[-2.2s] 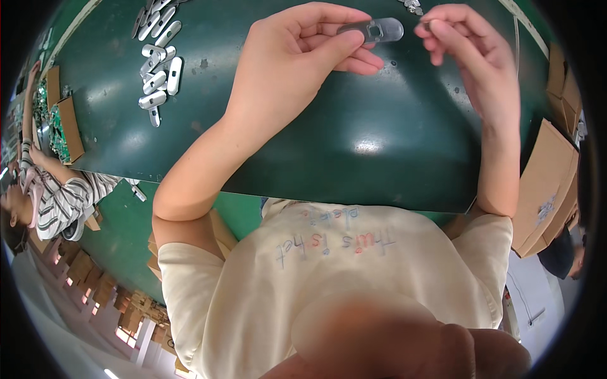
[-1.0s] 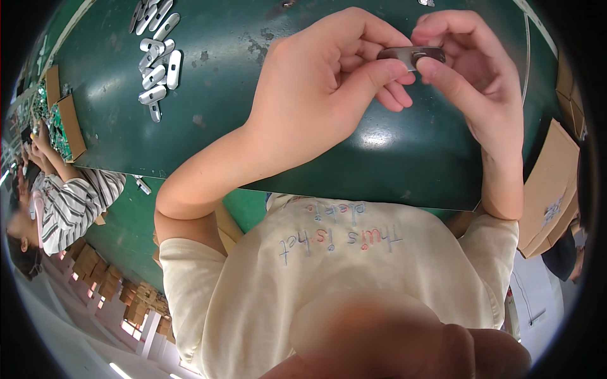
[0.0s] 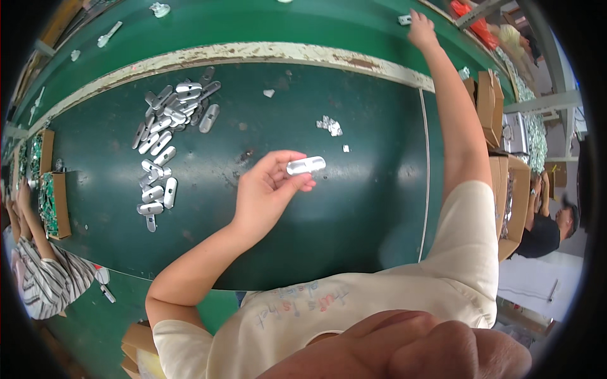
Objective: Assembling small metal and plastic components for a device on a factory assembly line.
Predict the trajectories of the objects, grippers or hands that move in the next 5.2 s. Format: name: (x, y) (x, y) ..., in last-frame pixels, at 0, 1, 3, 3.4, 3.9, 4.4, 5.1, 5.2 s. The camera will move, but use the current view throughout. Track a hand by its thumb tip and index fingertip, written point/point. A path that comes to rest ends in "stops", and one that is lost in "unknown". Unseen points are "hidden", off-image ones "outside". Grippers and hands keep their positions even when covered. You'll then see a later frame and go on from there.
silver oval cover plate: (305, 166) (312, 178) hidden hidden hidden hidden hidden hidden
small square silver button: (309, 165) (316, 177) hidden hidden hidden hidden hidden hidden
pale green plastic fan housing: (406, 19) (374, 156) hidden hidden hidden hidden hidden hidden
silver oval cover plate: hidden hidden hidden (226, 144) (301, 166) (324, 186) (330, 185) (322, 188)
small square silver button: (346, 149) (346, 149) (346, 149) (346, 149) (345, 154) (333, 184) (334, 183) (327, 185)
left hand: (305, 177)/(305, 158) (310, 192)/(309, 166) (227, 117)/(222, 110) (227, 146)/(219, 135) (295, 171)/(300, 157) (317, 194)/(318, 180) (322, 200)/(323, 175) (320, 202)/(317, 175)
right hand: (412, 27)/(408, 9) (385, 143)/(349, 129) (369, 14)/(369, 19) (348, 150)/(347, 137) (350, 157)/(345, 150) (352, 189)/(345, 180) (344, 193)/(350, 183) (341, 195)/(350, 182)

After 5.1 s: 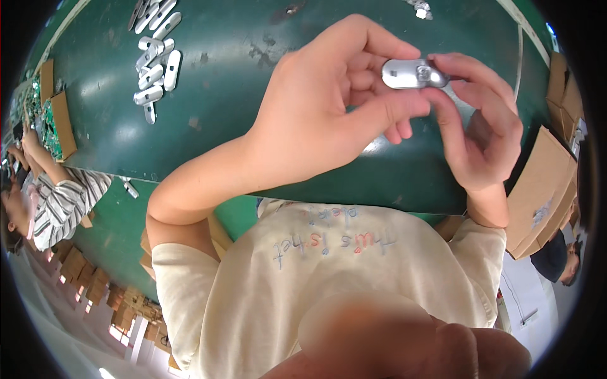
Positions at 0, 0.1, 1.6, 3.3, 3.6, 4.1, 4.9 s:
silver oval cover plate: (415, 74) (403, 74) (417, 81) hidden hidden hidden hidden
silver oval cover plate: hidden hidden hidden hidden (363, 40) (351, 38) (370, 55)
left hand: (401, 91)/(408, 56) (396, 94)/(399, 52) (396, 105)/(398, 66) (289, 32)/(291, 29) (351, 51)/(373, 40) (347, 46)/(354, 30) (365, 60)/(364, 44)
right hand: (428, 93)/(449, 81) (423, 94)/(451, 81) (431, 104)/(444, 71) (404, 10)/outside (425, 33)/(425, 21) (475, 42)/(476, 31) (408, 80)/(398, 60)

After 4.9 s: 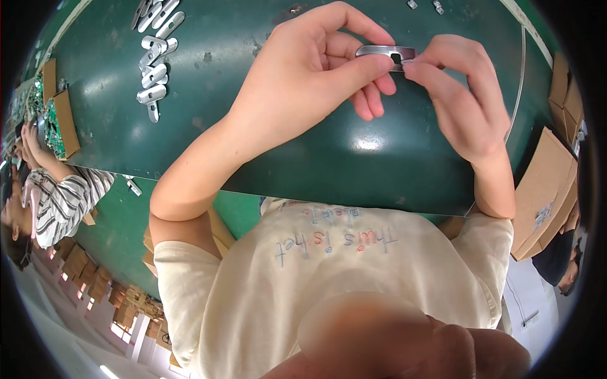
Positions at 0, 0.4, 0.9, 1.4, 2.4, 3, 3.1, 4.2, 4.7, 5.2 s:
silver oval cover plate: (387, 56) (397, 63) (402, 71) (397, 53) (422, 83) (410, 85) (412, 88) hidden hidden hidden
left hand: (382, 60)/(381, 44) (389, 75)/(401, 55) (399, 95)/(400, 60) (393, 74)/(395, 40) (403, 105)/(414, 68) (399, 94)/(403, 60) (396, 91)/(400, 56) unknown

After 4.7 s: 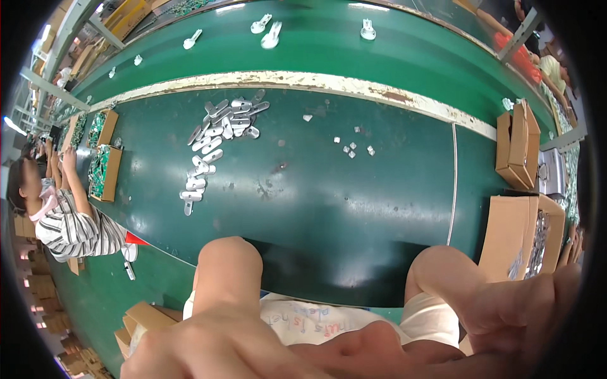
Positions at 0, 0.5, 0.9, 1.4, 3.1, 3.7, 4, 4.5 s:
bunch of silver oval plates: (195, 184) (195, 184) hidden hidden (287, 186) stops
silver oval cover plate: hidden hidden hidden hidden hidden (305, 166) (296, 146) (330, 209)
left hand: (170, 373)/outside (110, 368)/outside outside unknown

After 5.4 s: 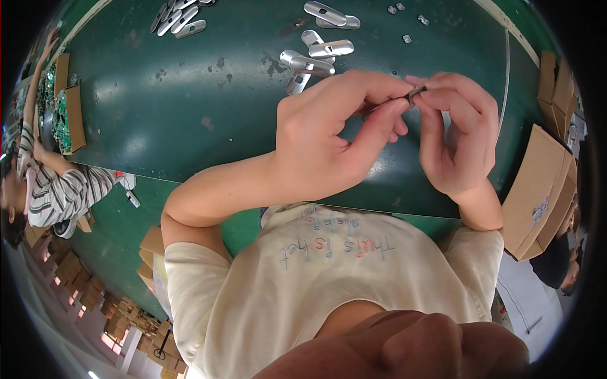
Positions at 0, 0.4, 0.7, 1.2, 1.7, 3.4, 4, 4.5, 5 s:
silver oval cover plate: (400, 100) (397, 104) (389, 102) (394, 114) (398, 114) (400, 115) (396, 112) (389, 103) (359, 67)
left hand: (385, 108)/(399, 85) (378, 104)/(390, 84) (379, 105)/(389, 82) (381, 112)/(394, 90) (392, 118)/(401, 102) (380, 118)/(397, 97) (376, 116)/(392, 96) (372, 108)/(389, 85) (344, 74)/(354, 58)
right hand: (416, 97)/(431, 86) (407, 97)/(424, 89) (420, 98)/(428, 92) (421, 101)/(424, 99) (424, 103)/(427, 107) (425, 105)/(432, 109) (424, 96)/(422, 99) (420, 89)/(424, 91) (556, 168)/(559, 165)

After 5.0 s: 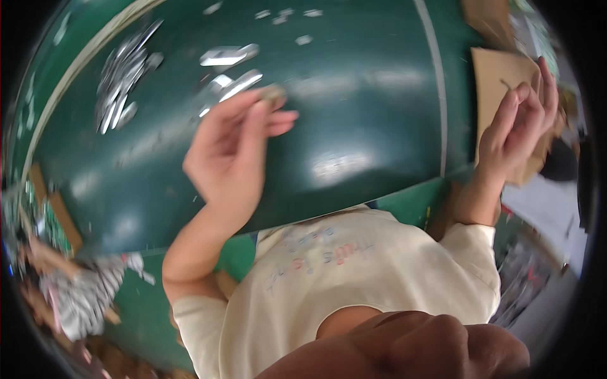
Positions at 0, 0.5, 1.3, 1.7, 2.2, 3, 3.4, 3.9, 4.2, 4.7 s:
silver oval cover plate: (268, 97) (153, 68) (193, 83) (212, 90) (240, 128) (238, 104) hidden hidden hidden hidden
silver oval cover plate: hidden hidden (233, 65) (239, 62) (258, 88) (266, 83) hidden hidden hidden hidden
silver oval cover plate: hidden hidden hidden hidden (270, 60) (270, 60) (270, 60) (270, 60) (233, 60) (165, 67)
scrap of clear protective film: (506, 85) (526, 134) hidden hidden hidden hidden hidden hidden hidden hidden
left hand: (258, 110)/(261, 90) (156, 88)/(154, 71) (107, 103)/(105, 93) (247, 77)/(236, 68) (261, 116)/(246, 98) (267, 96)/(262, 89) (232, 97)/(225, 91) (258, 93)/(261, 73) (233, 84)/(230, 75) (154, 71)/(169, 57)
right hand: (511, 87)/(514, 82) (531, 134)/(536, 139) (236, 77)/(237, 65) (259, 58)/(246, 40) (287, 82)/(270, 68) (493, 85)/(498, 82) (515, 125)/(520, 127) (399, 47)/(396, 36) (314, 39)/(312, 34) (288, 40)/(284, 33)

